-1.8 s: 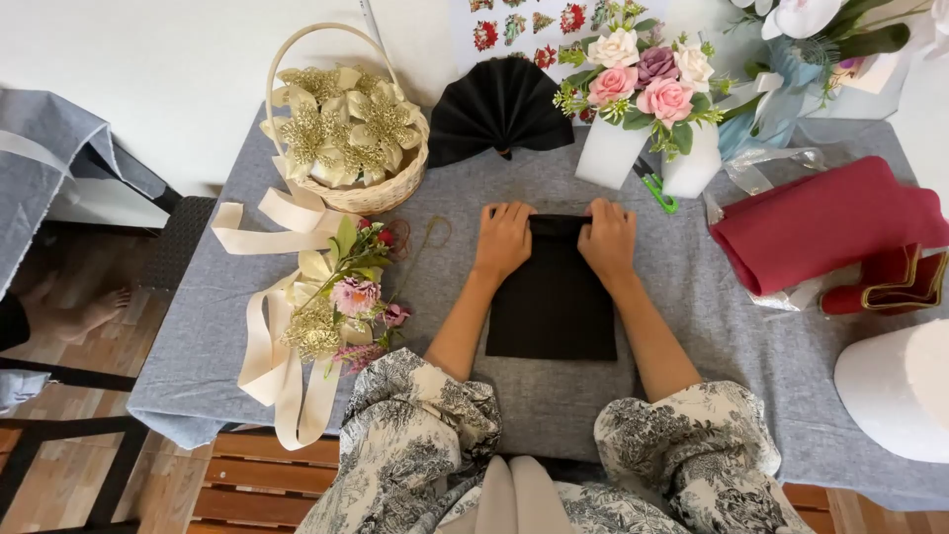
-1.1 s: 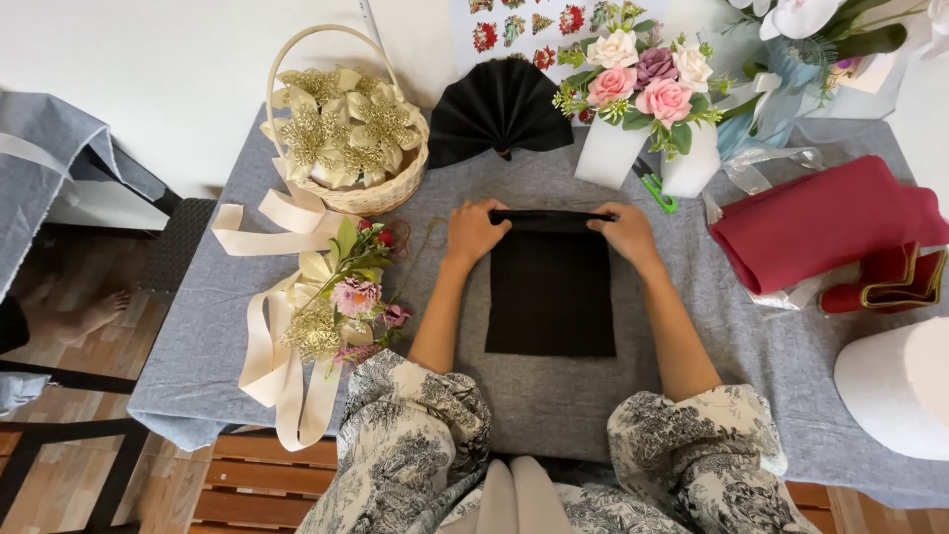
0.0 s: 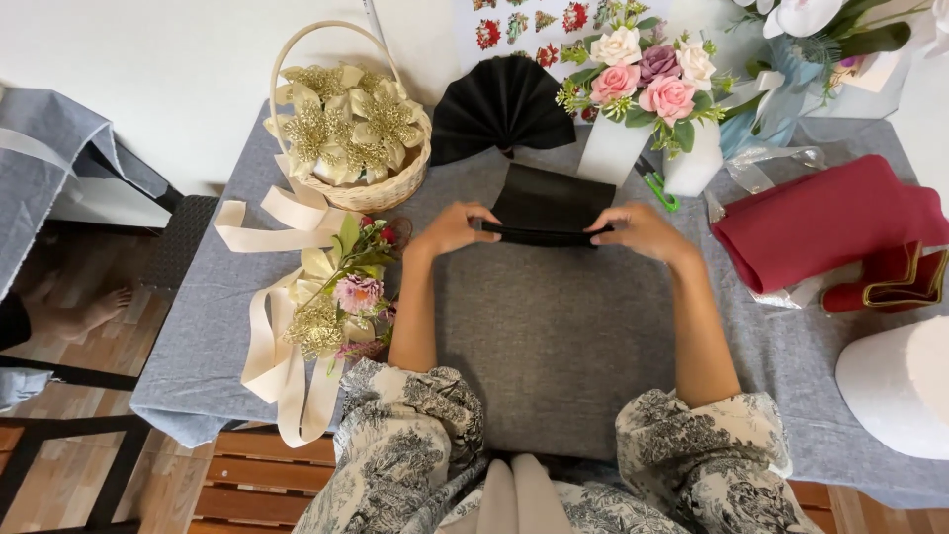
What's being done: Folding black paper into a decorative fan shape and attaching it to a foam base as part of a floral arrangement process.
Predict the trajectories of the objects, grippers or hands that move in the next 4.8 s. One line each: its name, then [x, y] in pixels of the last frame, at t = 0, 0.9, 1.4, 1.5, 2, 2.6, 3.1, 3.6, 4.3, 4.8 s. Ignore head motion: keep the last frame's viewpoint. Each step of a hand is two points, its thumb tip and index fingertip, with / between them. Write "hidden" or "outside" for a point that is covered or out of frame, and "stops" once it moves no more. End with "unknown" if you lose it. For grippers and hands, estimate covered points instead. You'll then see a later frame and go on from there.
black paper sheet: [550, 208] [560, 240] [558, 243] [559, 242] [559, 243] [561, 241] [561, 241] [549, 237] [546, 262] [584, 285]
left hand: [499, 239]/[499, 227] [511, 266]/[509, 247] [507, 269]/[505, 249] [508, 267]/[508, 249] [508, 269]/[509, 250] [506, 259]/[495, 232] [513, 266]/[488, 248] [496, 246]/[490, 219] [540, 231]/[539, 212] [564, 253]/[558, 246]
right hand: [590, 244]/[588, 232] [585, 293]/[594, 278] [581, 301]/[590, 276] [581, 301]/[589, 277] [571, 299]/[563, 271] [509, 259]/[521, 253] [515, 254]/[514, 228] [495, 268]/[497, 226] [523, 240]/[517, 227] [577, 274]/[596, 294]

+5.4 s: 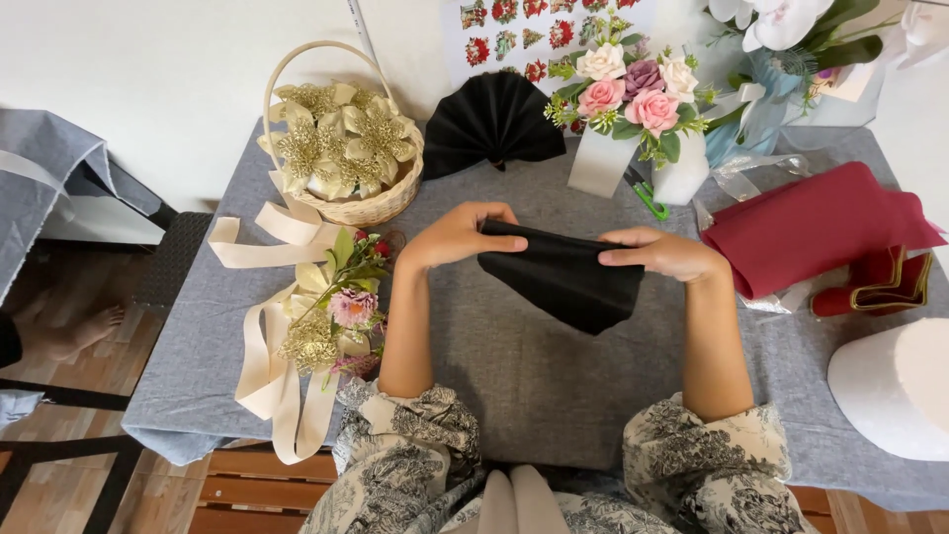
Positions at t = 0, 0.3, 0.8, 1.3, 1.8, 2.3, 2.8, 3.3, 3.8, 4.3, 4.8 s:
black paper sheet: [564, 274] [552, 267] [547, 267] [544, 270] [545, 269] [550, 272] [550, 272] [548, 274] [549, 273] [549, 259] [548, 259]
left hand: [527, 243]/[521, 239] [518, 223]/[515, 221] [518, 218]/[516, 208] [508, 222]/[522, 190] [530, 239]/[554, 235] [532, 237]/[560, 229] [531, 238]/[560, 229] [522, 230]/[530, 204] [510, 235]/[511, 220] [500, 222]/[505, 213] [495, 222]/[507, 217]
right hand: [595, 257]/[578, 252] [600, 219]/[594, 218] [583, 217]/[592, 212] [581, 219]/[587, 212] [554, 215]/[547, 205] [579, 216]/[579, 207] [578, 226]/[576, 206] [575, 234]/[576, 218] [579, 227]/[577, 219] [589, 224]/[591, 210] [588, 221]/[589, 212]

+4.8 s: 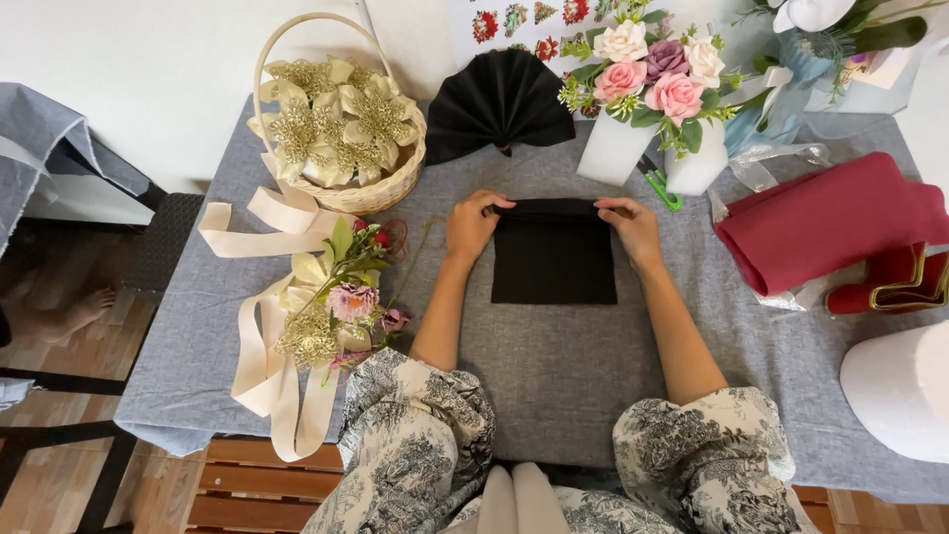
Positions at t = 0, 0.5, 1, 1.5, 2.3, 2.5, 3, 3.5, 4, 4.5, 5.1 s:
left hand: [498, 211]/[511, 207] [493, 212]/[510, 214] [577, 228]/[587, 202] [560, 227]/[551, 199] [551, 220]/[539, 197] [569, 229]/[569, 198] [535, 211]/[535, 200] [531, 215]/[529, 202] [534, 218]/[528, 210] [532, 219]/[528, 210] [529, 207]/[539, 200]
right hand: [595, 211]/[596, 201] [598, 221]/[586, 210] [587, 218]/[579, 208] [607, 207]/[598, 206] [570, 216]/[578, 205] [573, 218]/[577, 206] [592, 213]/[590, 204] [594, 218]/[594, 206] [596, 221]/[591, 209] [598, 220]/[597, 212] [608, 207]/[600, 197]

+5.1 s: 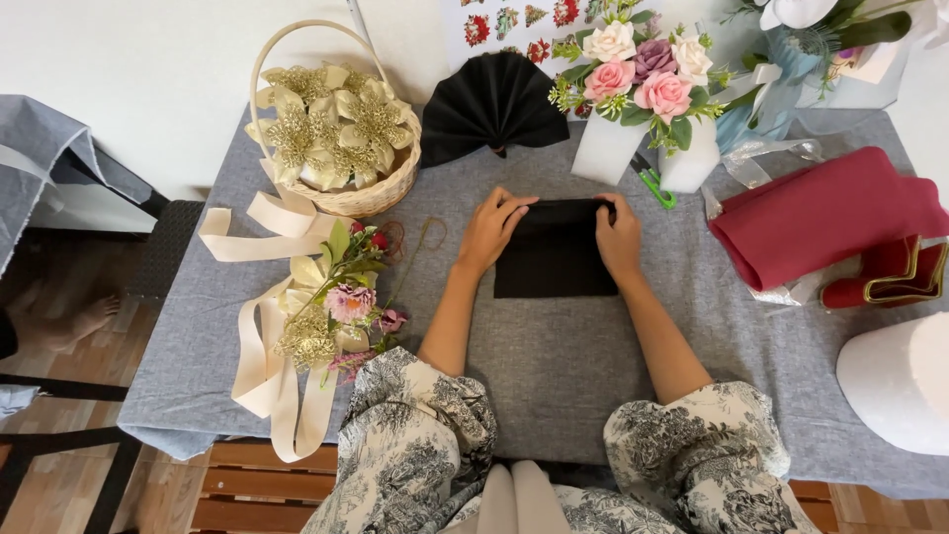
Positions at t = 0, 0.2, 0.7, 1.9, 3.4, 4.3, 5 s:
black paper sheet: [556, 248] [556, 249] [552, 247] [545, 164] [535, 196] stops
left hand: [525, 208]/[535, 201] [524, 212]/[535, 204] [520, 211]/[517, 200] [507, 191]/[496, 187] [509, 219]/[506, 213] [553, 228]/[544, 199] [547, 232]/[543, 193]
right hand: [604, 206]/[596, 198] [603, 207]/[596, 196] [599, 206]/[594, 201] [606, 196]/[597, 187] [557, 222]/[537, 211] [569, 222]/[550, 212] [567, 220]/[557, 211]

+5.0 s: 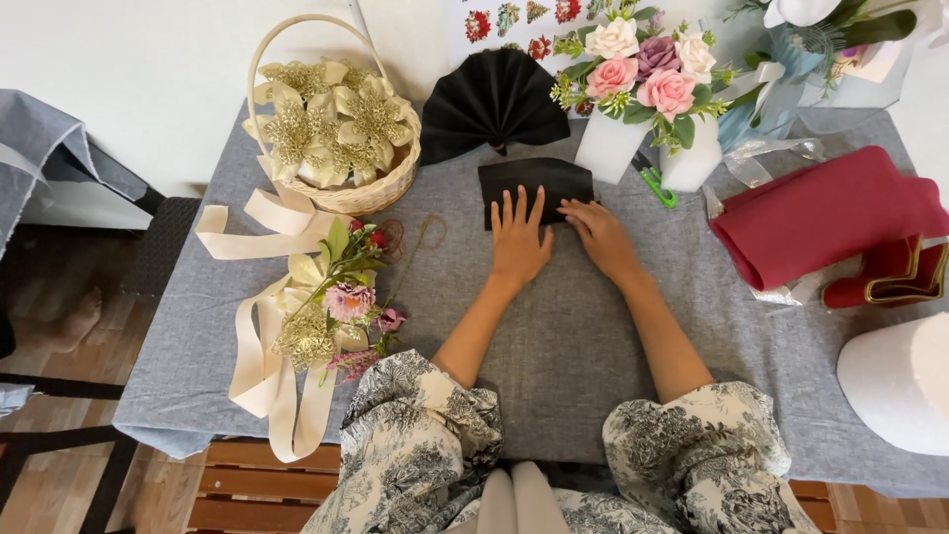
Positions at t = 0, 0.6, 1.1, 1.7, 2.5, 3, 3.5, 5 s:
black paper sheet: [537, 193] [537, 186] [557, 210] [544, 237] [543, 240] [543, 232] [540, 234] [548, 237]
left hand: [547, 228]/[544, 189] [536, 217]/[543, 199] [527, 195]/[529, 183] [516, 208]/[510, 193] [512, 230]/[526, 207] [499, 218]/[516, 201] [491, 219]/[506, 216] [538, 221]/[550, 208]
right hand: [567, 216]/[557, 207] [582, 206]/[575, 196] [616, 188]/[608, 181] [595, 200]/[591, 196] [583, 225]/[578, 214] [596, 224]/[585, 199] [580, 234]/[584, 224] [568, 236]/[570, 215]

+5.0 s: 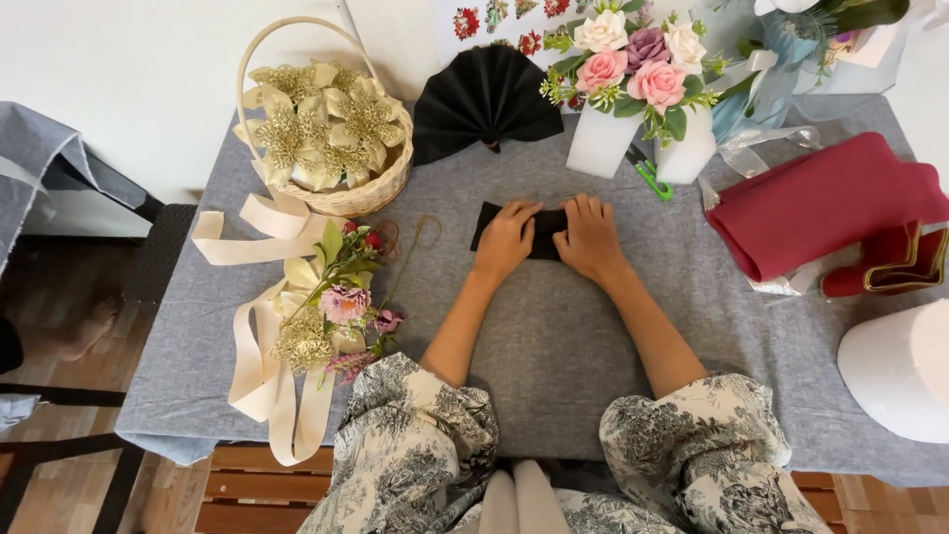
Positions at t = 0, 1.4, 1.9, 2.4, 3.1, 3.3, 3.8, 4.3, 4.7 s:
black paper sheet: [543, 234] [548, 229] [547, 203] [540, 182] [547, 203] [546, 200] [545, 210] stops
left hand: [532, 219]/[543, 206] [514, 218]/[512, 208] [501, 201]/[506, 193] [499, 195]/[499, 201] [499, 207]/[499, 202] [496, 203]/[499, 198] [495, 208]/[496, 208] [507, 219]/[529, 216] [523, 226]/[530, 215]
right hand: [563, 233]/[564, 212] [582, 210]/[584, 207] [584, 200]/[586, 193] [591, 190]/[586, 190] [589, 198]/[592, 192] [594, 195]/[597, 185] [589, 208]/[597, 201] [576, 211]/[559, 204] [558, 221]/[553, 214]

